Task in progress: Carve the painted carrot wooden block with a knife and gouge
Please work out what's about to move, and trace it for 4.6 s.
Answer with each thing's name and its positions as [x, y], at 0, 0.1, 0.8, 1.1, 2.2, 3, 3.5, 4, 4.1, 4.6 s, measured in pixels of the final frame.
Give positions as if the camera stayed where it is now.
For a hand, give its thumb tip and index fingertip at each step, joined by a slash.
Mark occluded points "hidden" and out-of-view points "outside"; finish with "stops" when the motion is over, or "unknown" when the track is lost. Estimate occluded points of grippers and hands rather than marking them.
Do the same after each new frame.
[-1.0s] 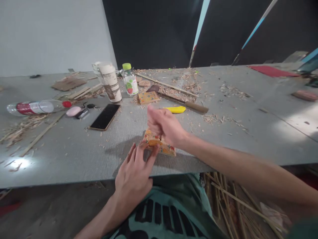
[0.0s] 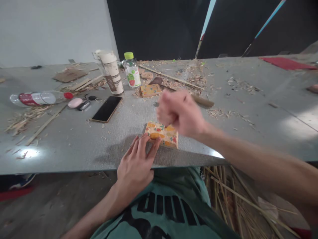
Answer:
carrot-painted wooden block: [161, 135] [161, 136] [152, 124] stops
left hand: [143, 164]/[160, 140] [143, 164]/[160, 139] [152, 88]/[149, 89] [157, 86]/[155, 80] [156, 86]/[154, 81] [156, 86]/[154, 81] [156, 86]/[155, 82] [156, 86]/[154, 81] [156, 86]/[155, 81] [154, 84]/[155, 84]
right hand: [161, 84]/[181, 114] [160, 89]/[178, 117] [165, 82]/[167, 77] [166, 84]/[170, 79] unknown

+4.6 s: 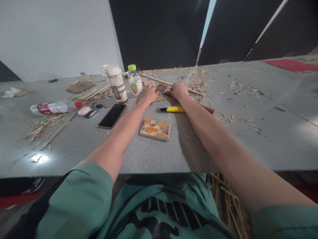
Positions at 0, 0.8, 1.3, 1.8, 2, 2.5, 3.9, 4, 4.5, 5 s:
wooden-handled gouge: hidden hidden hidden hidden hidden hidden hidden hidden [172, 70] [179, 101]
left hand: [156, 91]/[157, 91] [157, 92]/[158, 91] [157, 92]/[157, 92] [156, 92]/[157, 92] [156, 92]/[157, 92] [156, 92]/[157, 92] [157, 92]/[158, 91] [157, 92]/[158, 90] [157, 129]/[157, 112] [151, 139]/[154, 112]

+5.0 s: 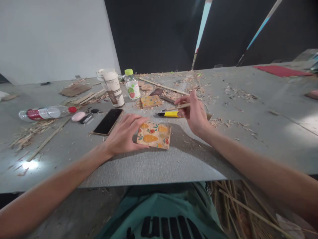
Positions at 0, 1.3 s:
wooden-handled gouge: [178, 107] [174, 114]
left hand: [149, 147]/[152, 118] [149, 155]/[147, 120]
right hand: [197, 87]/[177, 106] [185, 94]/[171, 112]

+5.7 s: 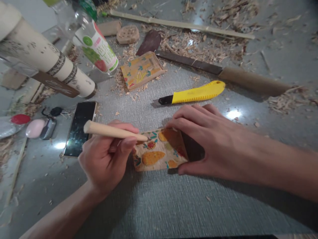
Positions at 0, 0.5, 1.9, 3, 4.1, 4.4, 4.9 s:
wooden-handled gouge: [118, 133] [127, 132] [131, 146] [144, 135] [144, 131] stops
long wooden-handled blade: [219, 70] [219, 70] [219, 70] [231, 65] hidden [307, 144] [261, 74]
left hand: [135, 134]/[136, 134] [149, 134]/[149, 136] [153, 143]/[156, 143] [152, 142]/[147, 151] [153, 140]/[147, 149] [150, 137]/[146, 148] [152, 137]/[148, 147]
right hand: [175, 168]/[175, 140] [175, 167]/[173, 141] [176, 165]/[171, 140] [249, 71]/[252, 73] unknown

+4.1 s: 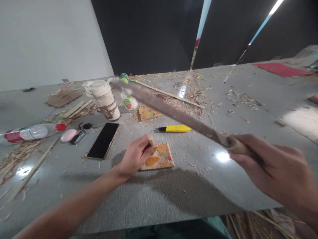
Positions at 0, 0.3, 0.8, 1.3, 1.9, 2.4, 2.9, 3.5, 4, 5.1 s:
carrot-painted wooden block: [157, 156] [157, 156] [157, 156] [157, 156] [157, 156] [157, 157] [161, 148] [162, 145] [155, 142] [156, 143]
wooden-handled gouge: [152, 141] [151, 142] [151, 141] [143, 133] [136, 136] [136, 139] stops
yellow utility knife: [175, 129] [175, 129] [175, 129] [175, 129] [170, 128] [173, 121] [176, 126] [179, 128] [170, 135] [172, 136]
long wooden-handled blade: [214, 135] [206, 145] [206, 124] [203, 124] [198, 124] stops
left hand: [156, 146]/[151, 152] [154, 145]/[150, 152] [156, 144]/[152, 150] [146, 130]/[145, 139] [138, 139]/[128, 145] [152, 173]/[149, 149] [161, 160]/[154, 129] [168, 152]/[164, 136] [165, 151]/[159, 135] [166, 151]/[160, 137]
right hand: [224, 151]/[221, 148] [215, 155]/[214, 151] [211, 130]/[218, 134] unknown

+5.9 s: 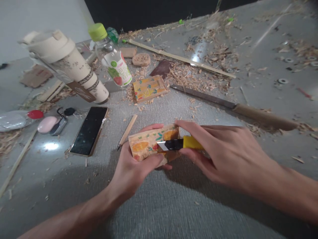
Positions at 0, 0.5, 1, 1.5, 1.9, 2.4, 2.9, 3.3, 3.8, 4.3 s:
carrot-painted wooden block: [155, 145] [154, 145] [153, 148] [159, 153] [158, 149] [157, 145] [159, 146] [157, 146] [156, 149] [155, 149]
yellow utility knife: [188, 143] [186, 142] [185, 141] [188, 138] [189, 145] [190, 146] [194, 151] [191, 144] [185, 141] [183, 138]
left hand: [171, 152]/[162, 127] [169, 149]/[159, 126] [165, 152]/[158, 127] [167, 160]/[166, 130] [168, 159]/[165, 130] [172, 158]/[166, 130] [176, 158]/[170, 133] [173, 154]/[164, 129] [170, 152]/[158, 128] [167, 155]/[159, 127]
right hand: [185, 146]/[179, 127] [183, 144]/[178, 125] [179, 145]/[179, 129] [182, 144]/[184, 132] [184, 149]/[179, 126] [185, 150]/[191, 139] [203, 149]/[207, 155] [206, 141]/[199, 147] [192, 133]/[190, 139] [193, 133]/[190, 137]

